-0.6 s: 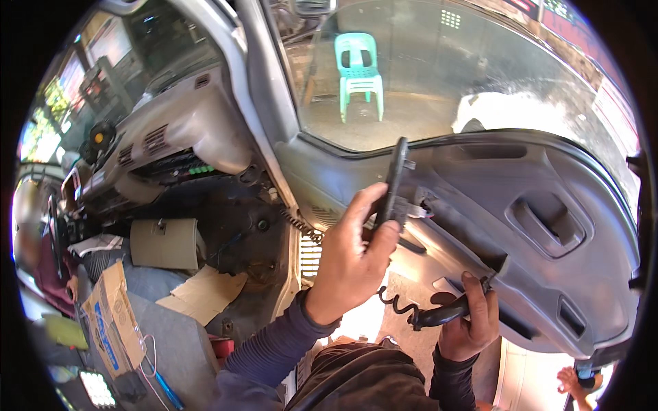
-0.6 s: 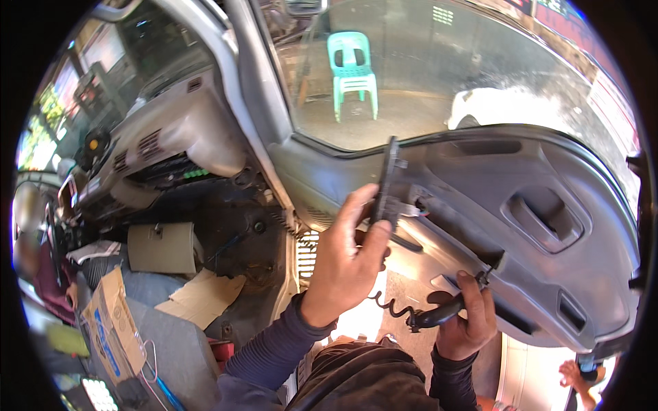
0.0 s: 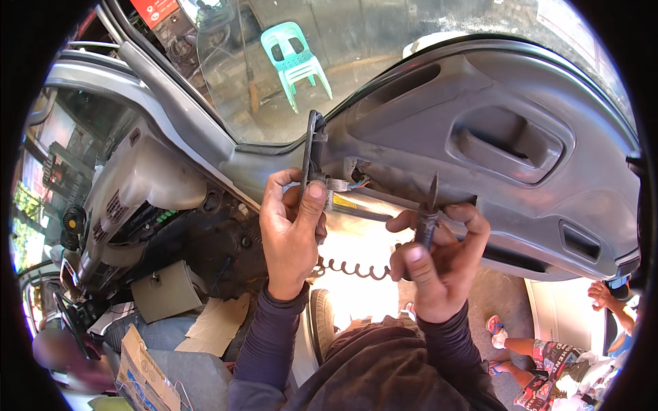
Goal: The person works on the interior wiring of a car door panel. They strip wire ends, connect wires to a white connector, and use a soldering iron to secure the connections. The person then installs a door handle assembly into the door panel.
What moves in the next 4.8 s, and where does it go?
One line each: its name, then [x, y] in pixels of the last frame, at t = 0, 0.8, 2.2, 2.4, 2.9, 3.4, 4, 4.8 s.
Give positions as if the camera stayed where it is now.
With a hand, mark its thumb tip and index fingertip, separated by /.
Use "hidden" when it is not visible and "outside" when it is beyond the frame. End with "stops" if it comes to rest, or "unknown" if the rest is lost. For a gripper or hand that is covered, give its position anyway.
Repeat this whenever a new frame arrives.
black window switch panel with white connector: [315, 170] [312, 160] [316, 155] [317, 155] [315, 156] [314, 154] [307, 156] [303, 157]
black test probe with coiled cord: [425, 231] [377, 226] [375, 223] [376, 223] [374, 224] [374, 224] [374, 229] [361, 220]
left hand: [318, 181]/[310, 176] [310, 175]/[301, 156] [317, 175]/[303, 151] [317, 177]/[302, 154] [317, 179]/[303, 154] [313, 176]/[305, 153] [301, 173]/[298, 154] [295, 172]/[294, 156]
right hand: [400, 252]/[428, 219] [381, 228]/[375, 212] [383, 224]/[374, 209] [384, 223]/[375, 208] [381, 224]/[373, 210] [380, 224]/[372, 210] [381, 231]/[373, 215] [369, 221]/[362, 212]

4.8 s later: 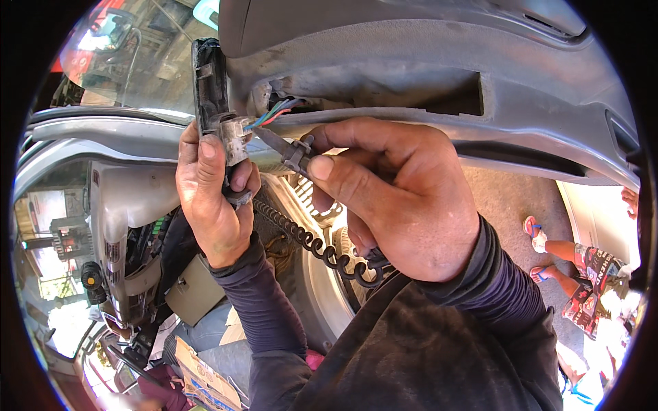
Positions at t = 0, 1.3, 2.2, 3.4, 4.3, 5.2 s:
black window switch panel with white connector: [216, 115] [214, 115] [213, 115] [216, 114] [241, 174] [241, 174]
black test probe with coiled cord: [305, 164] [312, 162] [320, 162] [359, 167] hidden hidden
left hand: [205, 140]/[213, 118] [221, 137]/[211, 114] [226, 138]/[218, 116] [247, 126]/[236, 109] [207, 279]/[212, 266] [335, 158]/[364, 154]
right hand: [312, 164]/[310, 150] [319, 164]/[308, 142] [327, 161]/[320, 149] [349, 149]/[340, 138] [240, 257]/[231, 242] [592, 192]/[574, 174]

